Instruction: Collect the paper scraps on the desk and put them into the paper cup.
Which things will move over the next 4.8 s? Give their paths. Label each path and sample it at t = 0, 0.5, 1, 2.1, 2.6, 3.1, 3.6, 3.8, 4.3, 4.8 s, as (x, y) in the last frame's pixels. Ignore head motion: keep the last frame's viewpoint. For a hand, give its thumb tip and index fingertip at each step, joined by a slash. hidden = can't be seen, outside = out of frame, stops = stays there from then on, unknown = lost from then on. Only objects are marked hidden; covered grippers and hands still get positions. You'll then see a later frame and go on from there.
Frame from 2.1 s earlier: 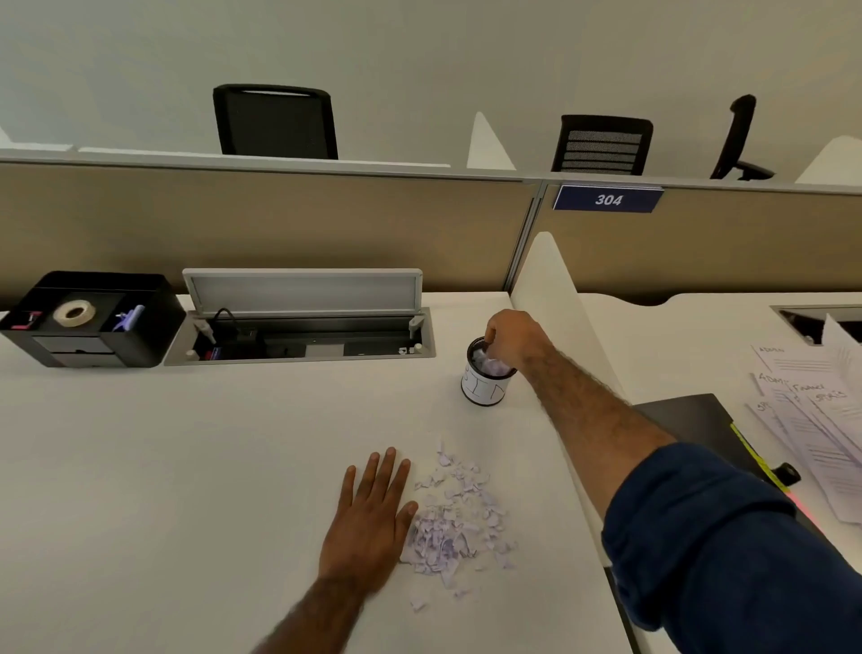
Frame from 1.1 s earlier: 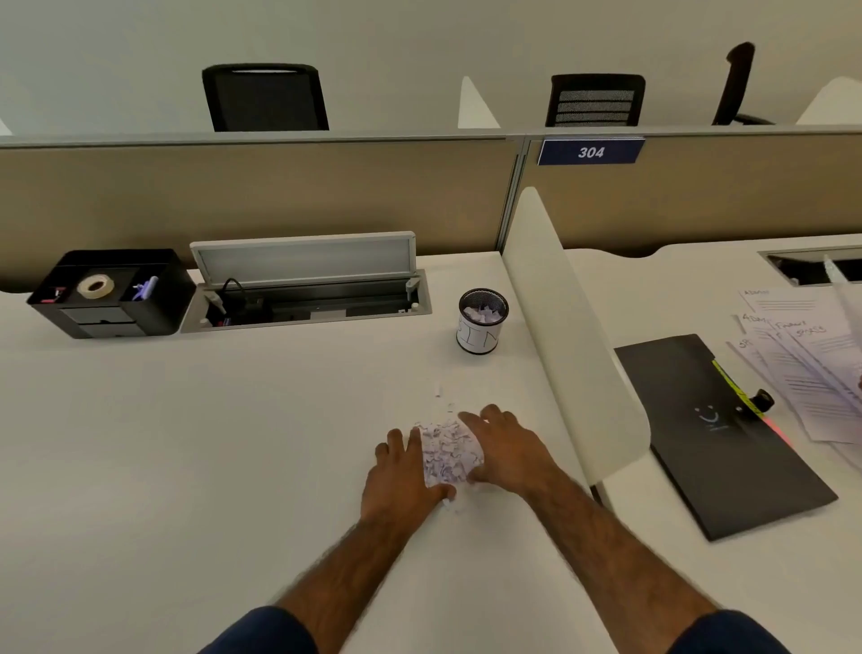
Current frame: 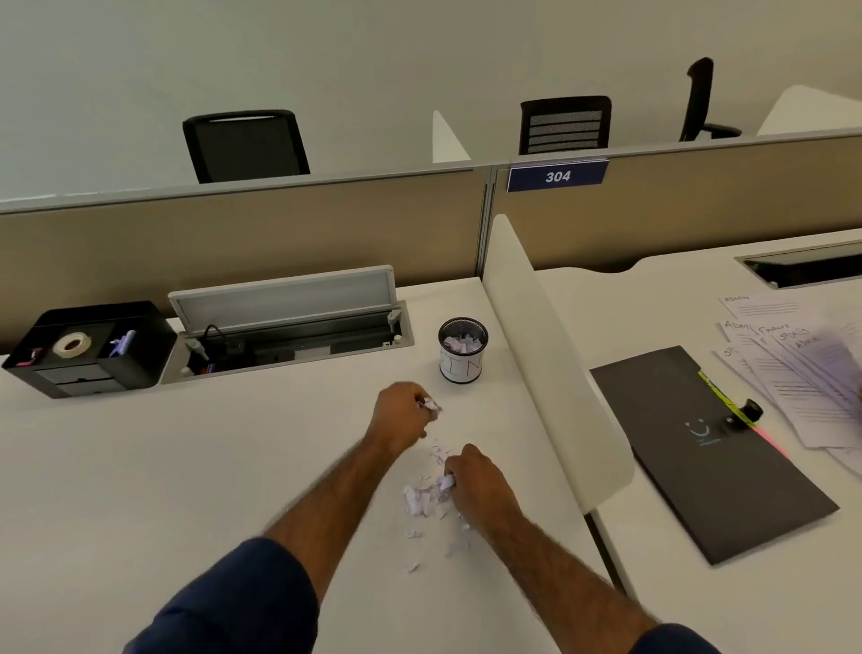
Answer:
pile of white paper scraps: (431, 494) (431, 491) (432, 492) (425, 488) (425, 488) (425, 488) (413, 494) (425, 488) (418, 485) (420, 500)
left hand: (433, 412)/(430, 410) (462, 328)/(450, 322) (467, 285)/(468, 308) (371, 443)/(351, 413) (368, 443)/(351, 414) (369, 442)/(350, 415) (371, 443)/(351, 415) (381, 452)/(370, 419) (382, 483)/(362, 441) (446, 440)/(437, 401)
right hand: (451, 475)/(453, 480) (461, 476)/(452, 471) (458, 478)/(450, 470) (460, 320)/(463, 321) (467, 322)/(465, 319) (441, 416)/(440, 386) (412, 475)/(416, 447) (464, 502)/(485, 459) (413, 478)/(453, 436) (449, 506)/(463, 458)

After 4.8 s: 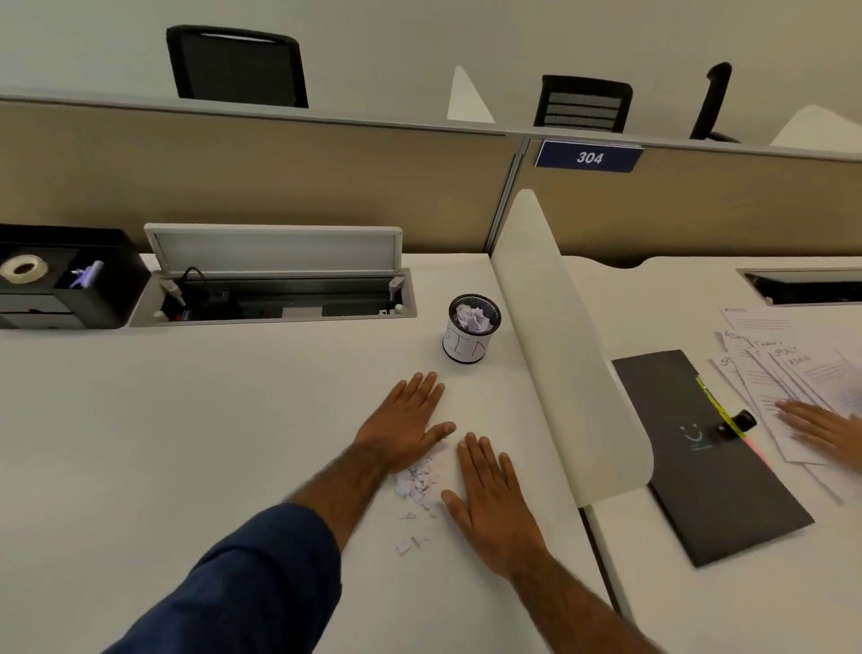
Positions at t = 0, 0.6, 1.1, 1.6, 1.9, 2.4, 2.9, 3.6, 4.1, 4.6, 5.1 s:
pile of white paper scraps: (416, 481) (424, 477) (438, 463) (427, 472) (420, 469) (420, 476) (430, 470) (430, 470) (429, 470) (413, 488) (422, 493)
left hand: (451, 422)/(441, 379) (371, 476)/(359, 430) (408, 457)/(399, 415) (393, 447)/(387, 408) (394, 447)/(388, 408) (395, 448)/(388, 407) (393, 447)/(387, 407) (392, 444)/(386, 406) (413, 466)/(409, 427) (380, 472)/(377, 427) (375, 472)/(376, 427)
right hand: (450, 492)/(465, 442) (392, 590)/(374, 532) (469, 463)/(465, 422) (447, 483)/(431, 425) (435, 492)/(402, 442) (431, 466)/(434, 467) (475, 355)/(470, 348) (481, 289)/(472, 291) (439, 475)/(448, 432) (421, 463)/(424, 421) (443, 531)/(482, 482)

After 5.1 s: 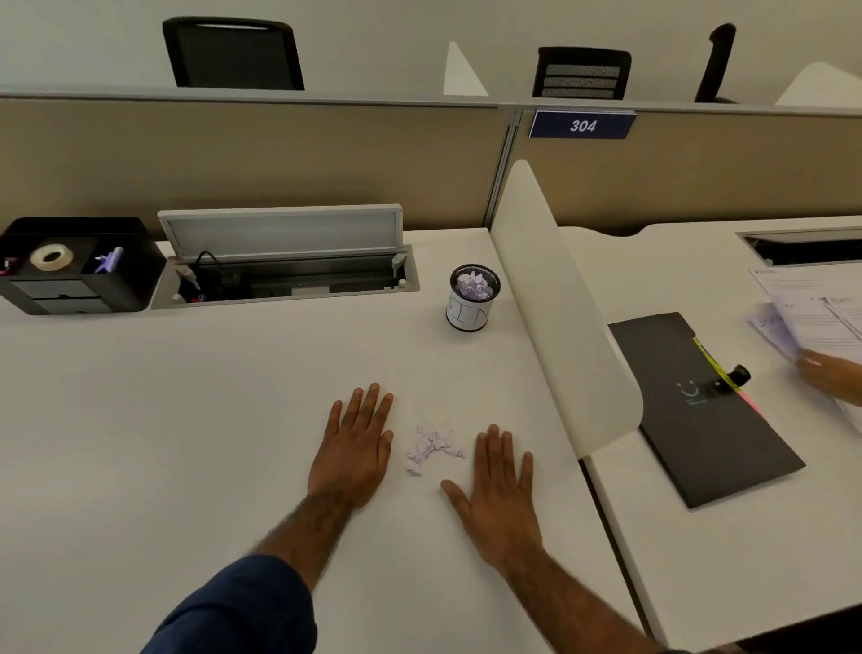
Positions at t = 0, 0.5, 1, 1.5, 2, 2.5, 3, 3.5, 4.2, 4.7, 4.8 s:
pile of white paper scraps: (430, 448) (415, 457) (405, 464) (435, 407) (465, 351) (470, 283) stops
left hand: (386, 429)/(384, 390) (384, 430)/(383, 391) (384, 430)/(383, 392) (384, 429)/(384, 391) (384, 428)/(384, 391) (385, 426)/(384, 391) (384, 426)/(383, 389) (385, 430)/(382, 392) (345, 437)/(339, 396) stops
right hand: (450, 480)/(486, 437) (422, 468)/(418, 423) (408, 475)/(403, 449) (417, 487)/(408, 475) (457, 361)/(446, 359) (477, 273)/(473, 271) (482, 260)/(472, 256) (439, 447)/(424, 438) (375, 457)/(413, 420) (422, 426)/(404, 423) (423, 431)/(405, 437)

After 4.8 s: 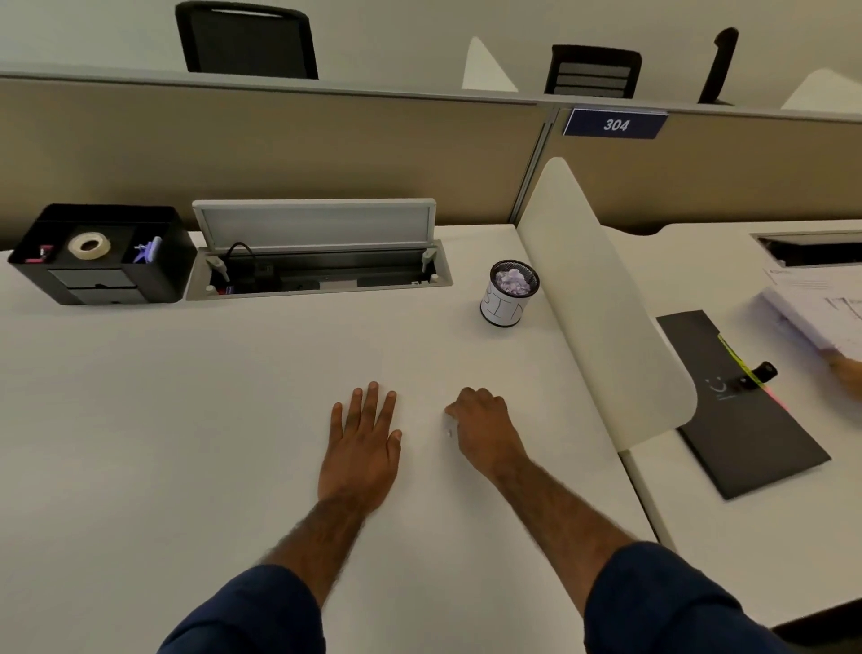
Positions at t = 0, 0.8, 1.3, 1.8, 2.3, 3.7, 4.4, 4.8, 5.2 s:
right hand: (470, 424)/(452, 429) (458, 439)/(450, 437) (473, 422)/(461, 423) (458, 430)/(454, 433) (455, 448)/(456, 449) (544, 255)/(535, 254) (425, 478)/(451, 425) (461, 450)/(459, 446) (439, 427)/(443, 426)

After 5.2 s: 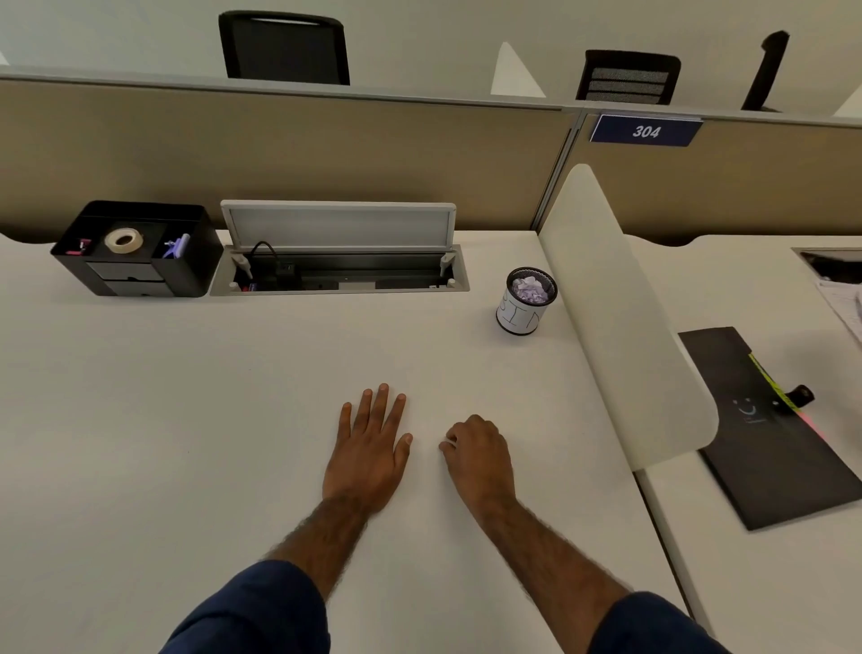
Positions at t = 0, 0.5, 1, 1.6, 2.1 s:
right hand: (445, 434)/(451, 433) (449, 436)/(450, 441) (536, 296)/(535, 305) (549, 274)/(544, 275) (521, 289)/(530, 290)

